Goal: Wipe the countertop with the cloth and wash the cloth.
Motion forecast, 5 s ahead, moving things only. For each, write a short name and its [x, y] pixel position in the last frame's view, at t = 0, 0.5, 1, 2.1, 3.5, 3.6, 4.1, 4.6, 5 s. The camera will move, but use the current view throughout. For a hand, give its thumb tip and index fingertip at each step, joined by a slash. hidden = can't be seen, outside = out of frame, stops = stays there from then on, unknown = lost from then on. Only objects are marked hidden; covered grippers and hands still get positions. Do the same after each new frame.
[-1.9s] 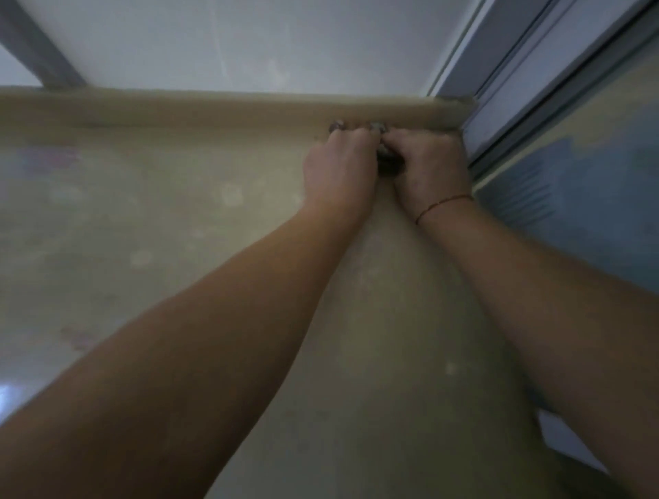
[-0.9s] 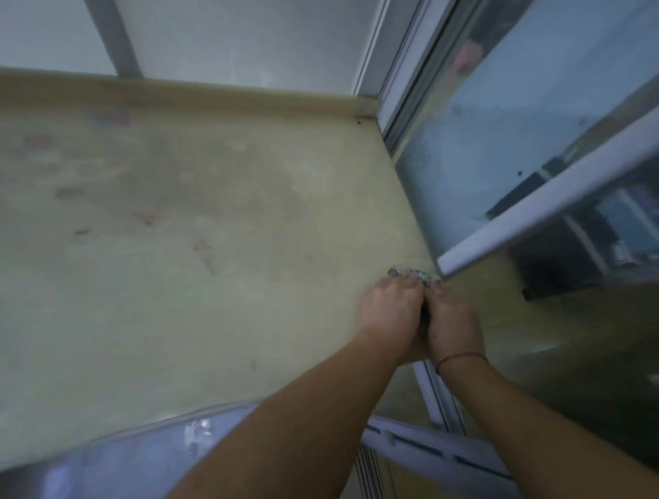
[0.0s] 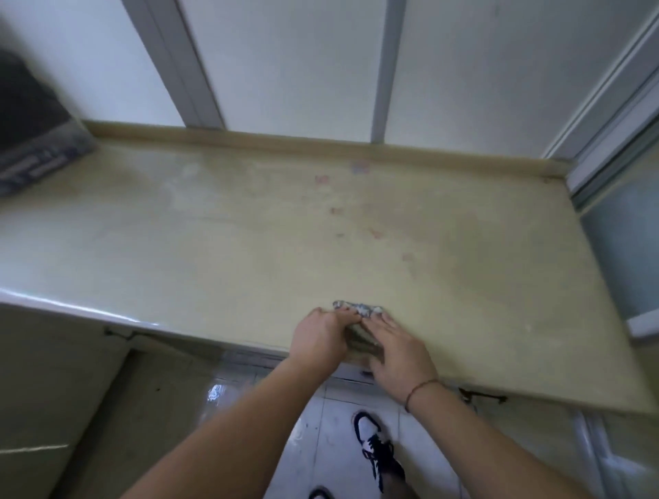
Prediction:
grey and white striped cloth: [359, 324] [336, 281] [168, 249] outside outside outside outside [69, 172] [21, 240]
left hand: [353, 335]/[362, 322] [318, 248]/[337, 275] [157, 242]/[190, 250] outside outside outside outside outside outside
right hand: [370, 352]/[361, 307] [337, 245]/[337, 270] [161, 219]/[175, 225] outside/[1, 219] outside outside outside [71, 187]/[68, 181] [42, 247]/[14, 248]

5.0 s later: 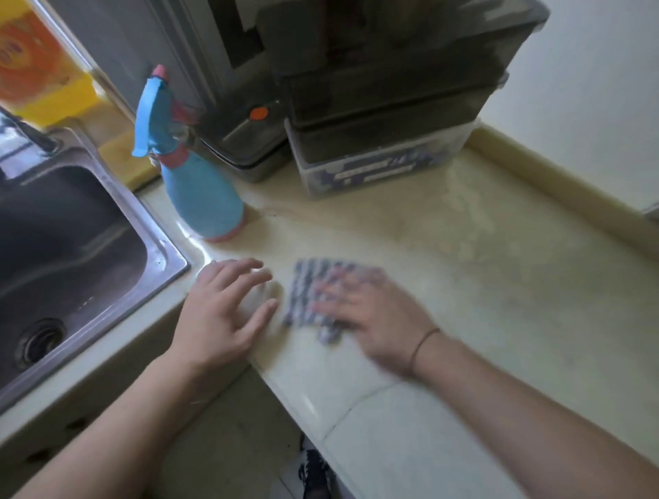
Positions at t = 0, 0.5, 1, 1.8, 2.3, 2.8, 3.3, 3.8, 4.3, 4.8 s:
grey and white striped cloth: [324, 294] [399, 199] [311, 316] [341, 394] [540, 209] [382, 429] [538, 320] [532, 470] [646, 365] outside
left hand: [274, 297]/[269, 275] [222, 300]/[211, 276] [241, 316]/[243, 292] [293, 391]/[284, 357] [296, 380]/[278, 336] [322, 400]/[305, 367] outside/[387, 489] outside outside outside
right hand: [346, 320]/[314, 305] [382, 216]/[377, 201] [329, 361]/[302, 340] [348, 453]/[316, 406] [526, 232]/[519, 209] [419, 462]/[380, 435] [544, 359]/[507, 312] outside/[506, 467] [626, 399]/[594, 365] outside

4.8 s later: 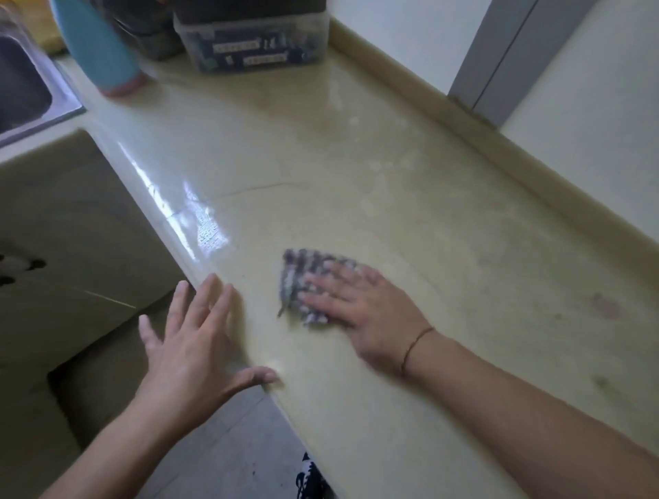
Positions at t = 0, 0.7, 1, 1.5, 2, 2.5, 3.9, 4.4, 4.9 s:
grey and white striped cloth: [317, 284] [323, 411] [431, 308] [475, 349] [544, 352] [635, 300] outside outside outside
left hand: [280, 373]/[230, 277] [338, 490]/[278, 340] outside/[312, 365] outside/[342, 430] outside/[398, 490] outside outside outside outside
right hand: [344, 318]/[309, 294] [310, 498]/[278, 451] [454, 342]/[422, 310] [483, 399]/[452, 356] [570, 397]/[527, 358] outside/[655, 305] outside outside outside

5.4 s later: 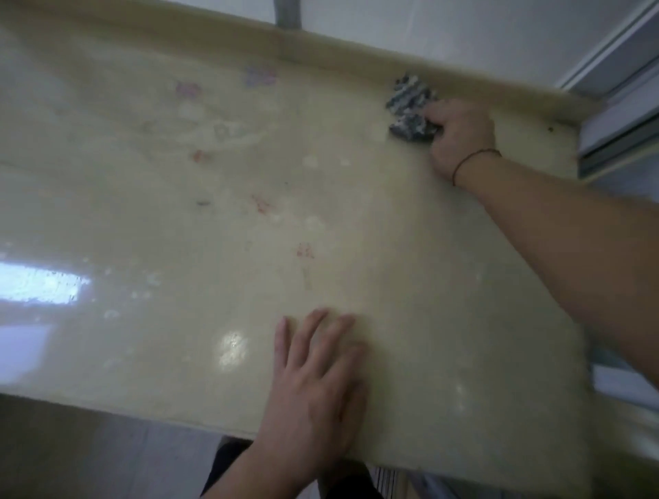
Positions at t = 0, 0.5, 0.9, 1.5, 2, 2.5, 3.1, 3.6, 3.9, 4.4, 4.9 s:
grey and white striped cloth: [413, 108] [388, 459] [467, 168] [553, 229] [525, 436] [561, 484] outside outside [562, 406] [551, 363] [451, 334]
left hand: [360, 381]/[362, 351] [396, 413]/[398, 388] [421, 344]/[424, 305] [434, 381]/[437, 356] [480, 479]/[502, 423] [515, 483]/[508, 461] outside/[582, 492] [640, 462]/[621, 449] [544, 445]/[534, 439] [538, 404]/[553, 381] [421, 363]/[429, 347]
right hand: [430, 131]/[419, 114] [410, 450]/[386, 431] [484, 195]/[472, 172] [553, 262]/[546, 240] [520, 470]/[512, 430] [571, 497]/outside outside outside [597, 465]/[608, 447] [563, 403]/[564, 370] [438, 370]/[448, 332]

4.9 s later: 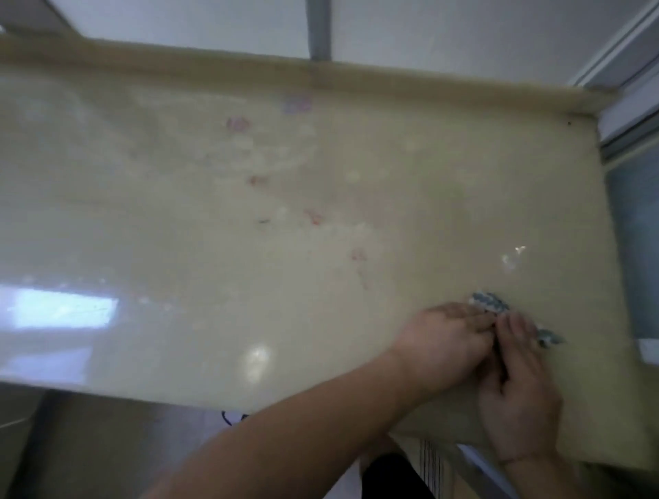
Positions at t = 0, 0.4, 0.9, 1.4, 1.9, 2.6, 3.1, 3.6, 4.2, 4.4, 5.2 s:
grey and white striped cloth: [505, 319] [235, 287] outside outside outside outside outside outside outside outside outside
left hand: [481, 346]/[484, 333] [219, 326]/[228, 300] outside outside outside outside outside outside outside outside outside
right hand: [496, 352]/[499, 318] [245, 332]/[233, 288] outside outside outside outside outside outside outside outside outside

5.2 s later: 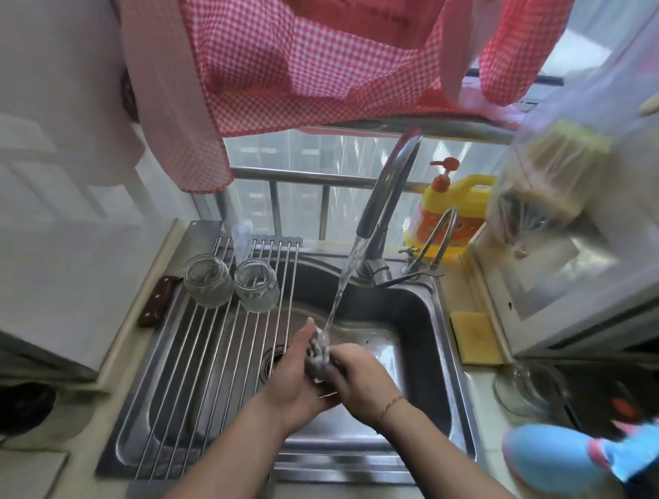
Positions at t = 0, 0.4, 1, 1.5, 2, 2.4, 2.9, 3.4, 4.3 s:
grey and white striped cloth: [319, 356] [317, 370] [338, 365] [324, 343] [328, 331] [324, 327] [326, 331] [327, 331] [326, 356]
left hand: [318, 321]/[350, 349] [315, 359]/[340, 361] [318, 343]/[351, 363] [314, 319]/[335, 320] [324, 315]/[336, 313] [326, 321]/[330, 314] [307, 323]/[334, 312] [318, 319]/[337, 315] [316, 338]/[343, 340]
right hand: [320, 364]/[323, 371] [315, 367]/[316, 361] [331, 341]/[341, 352] [393, 328]/[388, 327] [421, 286]/[426, 278] [434, 269]/[431, 279] [439, 271]/[425, 283] [432, 260]/[422, 262] [371, 356]/[366, 357]

